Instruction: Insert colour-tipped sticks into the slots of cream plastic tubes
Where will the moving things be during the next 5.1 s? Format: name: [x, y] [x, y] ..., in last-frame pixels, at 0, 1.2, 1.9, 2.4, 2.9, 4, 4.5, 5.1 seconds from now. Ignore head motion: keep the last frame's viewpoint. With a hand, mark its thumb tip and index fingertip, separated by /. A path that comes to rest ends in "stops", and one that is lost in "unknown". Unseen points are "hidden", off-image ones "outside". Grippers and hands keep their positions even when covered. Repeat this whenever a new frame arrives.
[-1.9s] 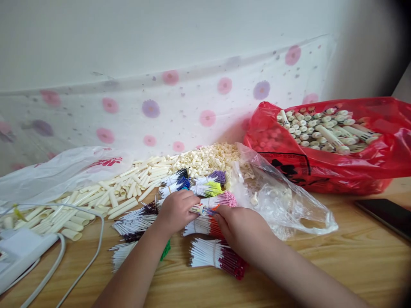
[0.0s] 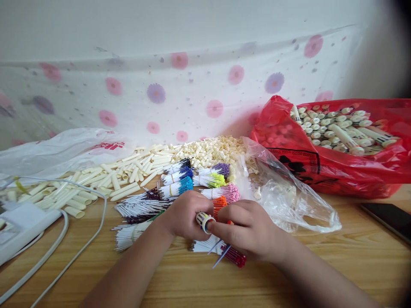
cream slotted plastic tube: [204, 221] [190, 193] [158, 175] [161, 175] [168, 174] [168, 175] [183, 182] [183, 183]
flat blue pry tool: [222, 257] [246, 223] [271, 251] stops
orange-tipped white stick: [218, 240] [192, 193] hidden hidden hidden hidden hidden hidden
left hand: [214, 228]/[207, 226] [197, 197]/[189, 201] [167, 174]/[165, 178] [169, 174]/[165, 180] [173, 176]/[168, 181] [175, 178]/[171, 181] [193, 188]/[184, 191] [192, 188]/[182, 191]
right hand: [221, 231]/[209, 227] [237, 231]/[227, 203] [209, 215]/[208, 213] [159, 229]/[161, 227] unknown

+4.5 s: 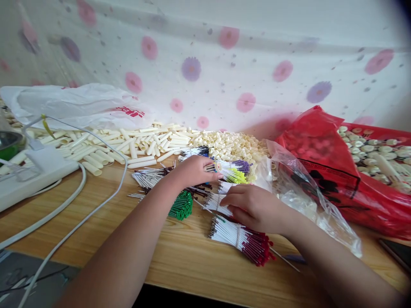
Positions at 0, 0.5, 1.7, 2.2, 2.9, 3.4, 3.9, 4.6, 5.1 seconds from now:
cream slotted plastic tube: [212, 168] [211, 169] [212, 162] [209, 167] [214, 173] [213, 179] [213, 183] [209, 178] [209, 178]
green-tipped white stick: [204, 207] [200, 204] [229, 153] [272, 155] hidden hidden hidden hidden hidden
left hand: [222, 176]/[210, 177] [221, 176]/[208, 176] [226, 167]/[219, 170] [225, 166]/[219, 163] [227, 168]/[234, 165] [231, 178]/[224, 176] [235, 198]/[220, 184] [231, 187]/[217, 180] [226, 183]/[221, 178]
right hand: [232, 208]/[221, 210] [212, 210]/[217, 212] [232, 160]/[234, 158] [278, 160]/[291, 157] [260, 195]/[245, 195] [238, 190]/[229, 188] [227, 198]/[221, 192] [224, 186]/[218, 180] [222, 184]/[219, 186]

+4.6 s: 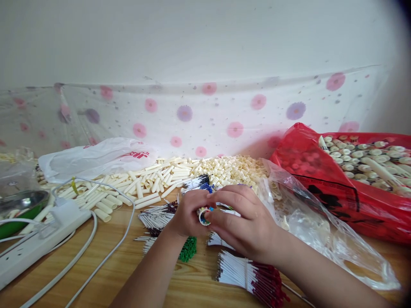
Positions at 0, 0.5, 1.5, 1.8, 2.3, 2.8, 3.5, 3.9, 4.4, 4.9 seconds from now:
cream slotted plastic tube: [204, 215] [204, 214] [205, 211] [205, 212] [206, 212] [219, 216] [221, 219] [220, 217] [222, 223] [220, 223]
small cream plastic cap: hidden hidden hidden hidden hidden hidden hidden [254, 189] [236, 216] [233, 225]
left hand: [222, 221]/[211, 215] [219, 217]/[215, 212] [219, 215]/[214, 211] [217, 215]/[213, 213] [220, 214]/[214, 212] [223, 215]/[220, 214] [225, 219]/[223, 219] [234, 226]/[224, 219] [237, 228]/[225, 222] [239, 233]/[224, 225]
right hand: [214, 222]/[208, 218] [213, 221]/[211, 222] [214, 221]/[208, 217] [213, 222]/[211, 220] [217, 219]/[213, 221] [296, 257]/[293, 258] [279, 217]/[281, 219] [259, 185]/[249, 190] [244, 218]/[232, 217] [242, 232]/[224, 222]

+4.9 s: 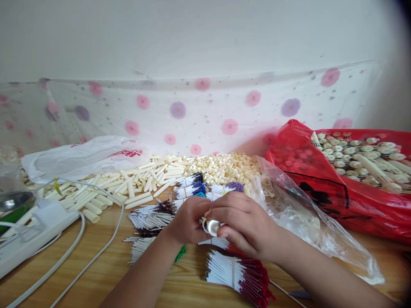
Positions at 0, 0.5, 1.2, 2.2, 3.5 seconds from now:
cream slotted plastic tube: [206, 224] [204, 224] [207, 215] stops
small cream plastic cap: [214, 228] [208, 227] [215, 215] stops
left hand: [224, 235]/[211, 226] [224, 234]/[212, 224] [208, 219]/[205, 217] [209, 221]/[211, 218] [208, 218]/[205, 217]
right hand: [221, 236]/[207, 224] [215, 233]/[202, 221] [226, 215]/[229, 217] [222, 217]/[222, 217] [223, 216]/[226, 219]

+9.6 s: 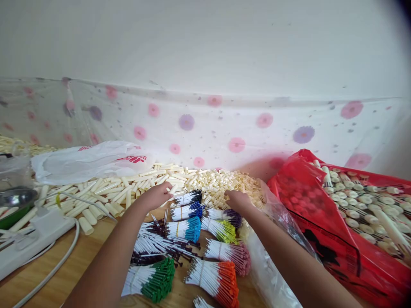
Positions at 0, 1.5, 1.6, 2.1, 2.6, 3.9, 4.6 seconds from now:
cream slotted plastic tube: hidden [248, 226] [250, 224] [241, 211] [246, 207] [253, 220] [252, 214]
left hand: [173, 193]/[171, 192] [232, 231]/[241, 223] [232, 229]/[243, 220] [237, 216]/[242, 202] [236, 210]/[239, 204] [252, 224]/[245, 233] [244, 219]/[243, 214]
right hand: [228, 201]/[229, 197] [286, 219]/[287, 214] [285, 217]/[286, 211] [272, 219]/[265, 206] [266, 212]/[262, 191] [262, 224]/[260, 218] [264, 221]/[257, 203]

